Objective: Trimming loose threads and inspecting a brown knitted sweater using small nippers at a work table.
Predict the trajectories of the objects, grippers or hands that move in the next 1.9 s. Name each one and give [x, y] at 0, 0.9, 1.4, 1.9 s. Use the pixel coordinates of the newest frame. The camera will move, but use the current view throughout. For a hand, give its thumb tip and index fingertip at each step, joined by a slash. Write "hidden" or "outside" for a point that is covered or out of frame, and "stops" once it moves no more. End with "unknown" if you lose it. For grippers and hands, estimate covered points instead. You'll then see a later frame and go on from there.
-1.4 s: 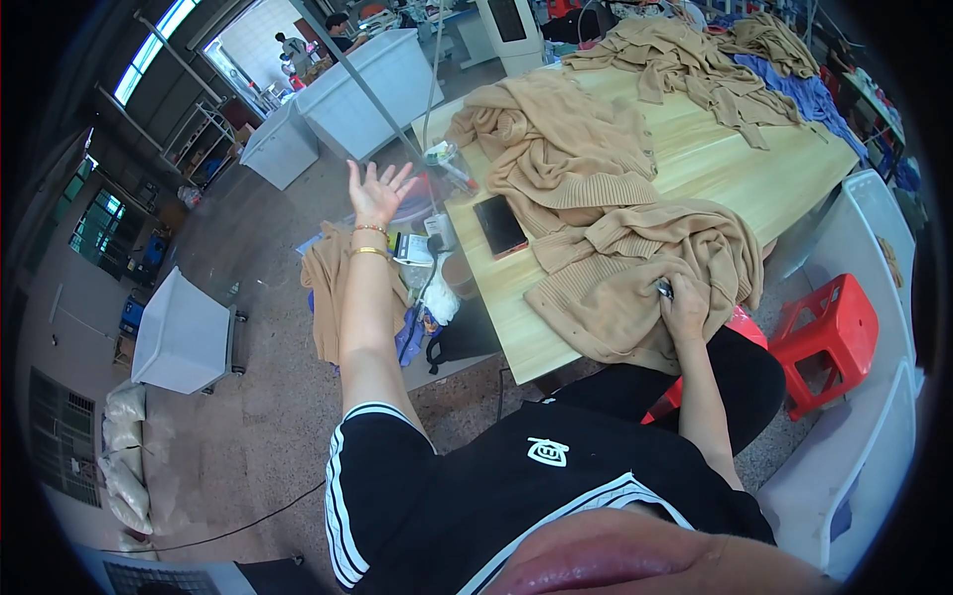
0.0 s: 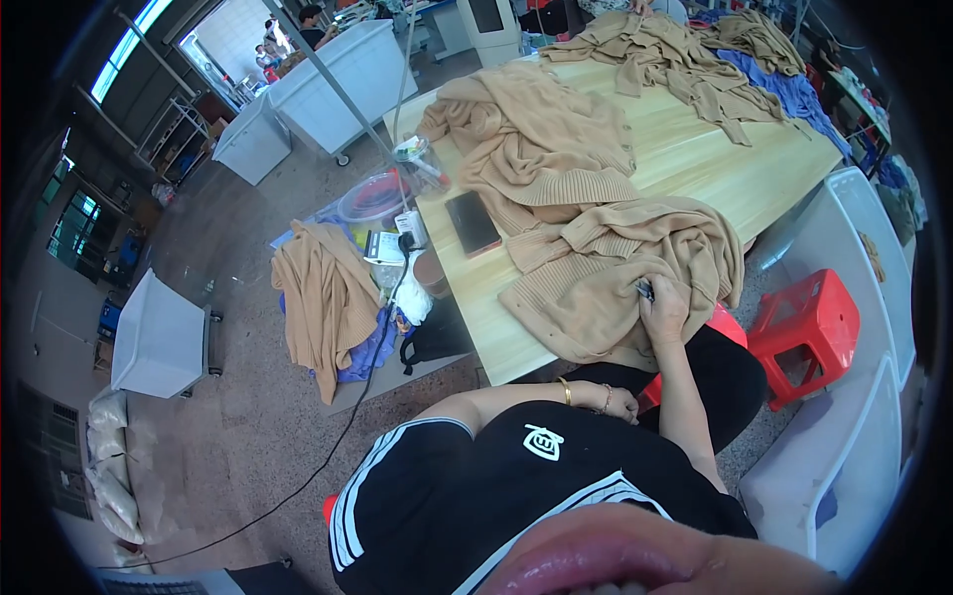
small metal thread nippers: [645, 289] [691, 344] [674, 337] [656, 330]
left hand: [639, 424]/[624, 428] [566, 414]/[565, 409] [505, 296]/[480, 286] [495, 291]/[486, 297]
right hand: [647, 291]/[649, 280] [675, 331]/[672, 324] [657, 335]/[648, 325] [645, 327]/[637, 321]

